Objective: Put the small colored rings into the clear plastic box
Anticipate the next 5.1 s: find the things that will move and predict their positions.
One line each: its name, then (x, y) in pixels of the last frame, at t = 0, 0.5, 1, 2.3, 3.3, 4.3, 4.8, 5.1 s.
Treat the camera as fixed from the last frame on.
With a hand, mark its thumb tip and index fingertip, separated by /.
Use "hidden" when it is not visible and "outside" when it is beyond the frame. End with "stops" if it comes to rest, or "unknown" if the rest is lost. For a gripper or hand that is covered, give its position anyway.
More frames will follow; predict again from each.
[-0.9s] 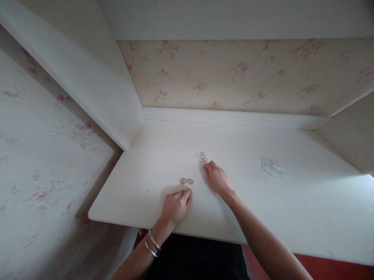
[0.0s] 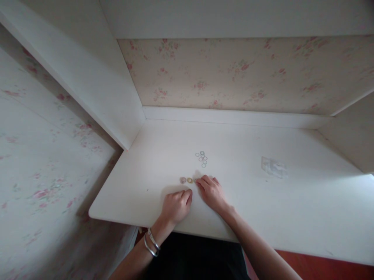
small green ring: (204, 166) (204, 166) (204, 165) (196, 181) hidden hidden hidden hidden
left hand: (189, 195)/(191, 196) (202, 179)/(201, 182) (205, 169)/(203, 172) (195, 181)/(197, 183) (174, 190)/(175, 188) stops
right hand: (199, 183)/(196, 183) (218, 182)/(213, 182) (217, 183)/(212, 183) (216, 183)/(211, 183) (206, 165)/(205, 169) (202, 165)/(200, 164) (197, 156)/(196, 158) (197, 163)/(195, 164)

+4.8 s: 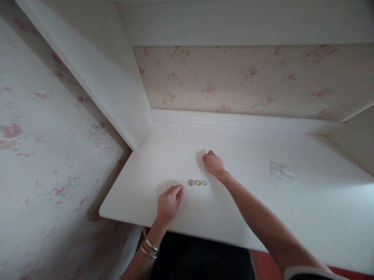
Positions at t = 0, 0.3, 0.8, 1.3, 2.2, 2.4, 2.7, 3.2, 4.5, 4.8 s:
small blue ring: (203, 158) (204, 164) (210, 182) (211, 182) (211, 182) (211, 182) (211, 182) hidden hidden hidden
small blue ring: (210, 156) (210, 156) (210, 156) (210, 156) (206, 157) (206, 161) (211, 179) (212, 182) hidden hidden
small blue ring: hidden hidden hidden hidden hidden (209, 157) (209, 157) (209, 157) (203, 164) (212, 180)
left hand: (182, 190)/(184, 189) (182, 190)/(184, 189) (184, 191)/(186, 191) (209, 164)/(210, 163) (207, 156)/(206, 158) (207, 161)/(207, 163) (214, 179)/(212, 181) (214, 181)/(213, 186) (178, 187)/(179, 187) (179, 187)/(180, 187)
right hand: (205, 158)/(204, 161) (205, 166)/(203, 167) (214, 184)/(210, 185) (229, 185)/(224, 185) (229, 183)/(224, 183) (229, 183)/(224, 183) (228, 183)/(223, 183) (228, 184)/(223, 184) (205, 165)/(202, 167) (214, 180)/(210, 182)

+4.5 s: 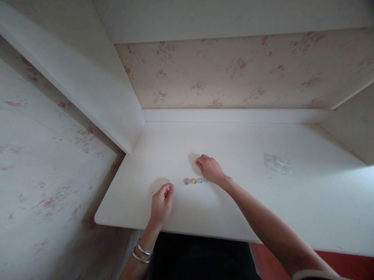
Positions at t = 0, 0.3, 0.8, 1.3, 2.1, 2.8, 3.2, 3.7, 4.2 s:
small blue ring: (198, 163) (206, 178) (207, 180) (207, 180) (207, 180) hidden hidden hidden hidden
small dark ring: (206, 156) (206, 156) (206, 156) (206, 156) (206, 156) (205, 157) (205, 156) (206, 158) (206, 178)
left hand: (173, 188)/(175, 187) (174, 188)/(175, 187) (175, 188)/(176, 187) (175, 189)/(176, 188) (176, 189)/(178, 189) (209, 160)/(209, 159) (207, 157)/(207, 159) (207, 159)/(207, 160) (206, 177)/(207, 179)
right hand: (199, 163)/(197, 166) (209, 178)/(206, 180) (208, 183)/(207, 183) (210, 182)/(209, 184) (209, 183)/(208, 183) (220, 172)/(216, 174) stops

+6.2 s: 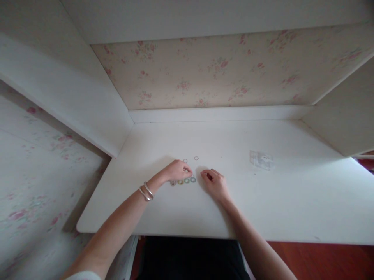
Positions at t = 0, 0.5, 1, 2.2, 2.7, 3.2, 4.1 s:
small dark ring: (185, 161) (185, 161) (185, 161) (192, 167) (192, 181) (192, 180) hidden
small dark ring: (196, 158) (196, 158) (196, 158) (196, 158) (196, 158) (196, 158) (198, 178)
left hand: (190, 174)/(191, 175) (193, 177)/(194, 181) (187, 167)/(189, 169) (162, 182)/(165, 182) (163, 184)/(166, 183) stops
right hand: (204, 173)/(201, 175) (204, 173)/(201, 175) (204, 174)/(201, 175) (193, 168)/(192, 172) (196, 183)/(193, 184) (200, 169)/(198, 168) (200, 178)/(197, 179)

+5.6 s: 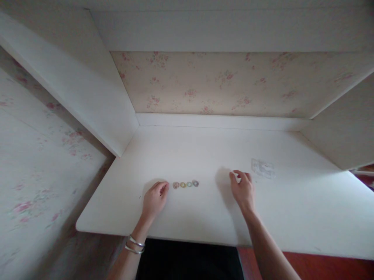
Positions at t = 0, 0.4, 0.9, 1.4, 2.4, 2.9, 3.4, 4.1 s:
clear plastic compartment box: (262, 169) (261, 167) (186, 176) (177, 187) (180, 167) stops
clear plastic lid: (263, 166) (262, 165) (187, 173) (179, 183) (221, 165) (224, 169) stops
left hand: (168, 186)/(170, 186) (168, 186)/(169, 185) (192, 197)/(182, 174) (188, 197)/(179, 174) (183, 174)/(178, 157) (180, 177)/(179, 161) (175, 174)/(175, 165) (176, 187)/(179, 186)
right hand: (231, 173)/(232, 172) (255, 165)/(268, 163) (195, 177)/(194, 169) (185, 186)/(183, 177) (229, 167)/(227, 171) (233, 169)/(230, 171) (235, 168)/(233, 166) (233, 168)/(230, 167)

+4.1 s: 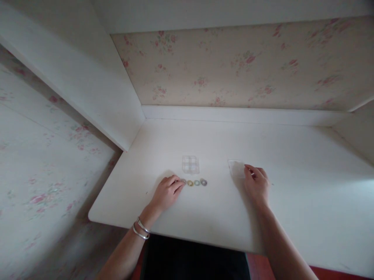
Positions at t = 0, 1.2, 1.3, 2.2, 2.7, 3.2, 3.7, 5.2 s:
small pink ring: (183, 183) (186, 161) stops
small pink ring: hidden (183, 183) (183, 183) (180, 183) (181, 183) (180, 184) (187, 164) (189, 163)
left hand: (183, 186)/(186, 185) (179, 166)/(181, 165) (175, 173)/(177, 172) (170, 184)/(173, 182) (168, 185)/(172, 184) (169, 186)/(173, 184) (171, 188)/(175, 187) (183, 176)/(185, 174)
right hand: (247, 169)/(244, 167) (246, 170)/(243, 167) (246, 169)/(243, 167) (183, 186)/(184, 189) (183, 187)/(184, 188) (182, 185)/(182, 187) (188, 164)/(188, 166) (222, 184)/(218, 184)

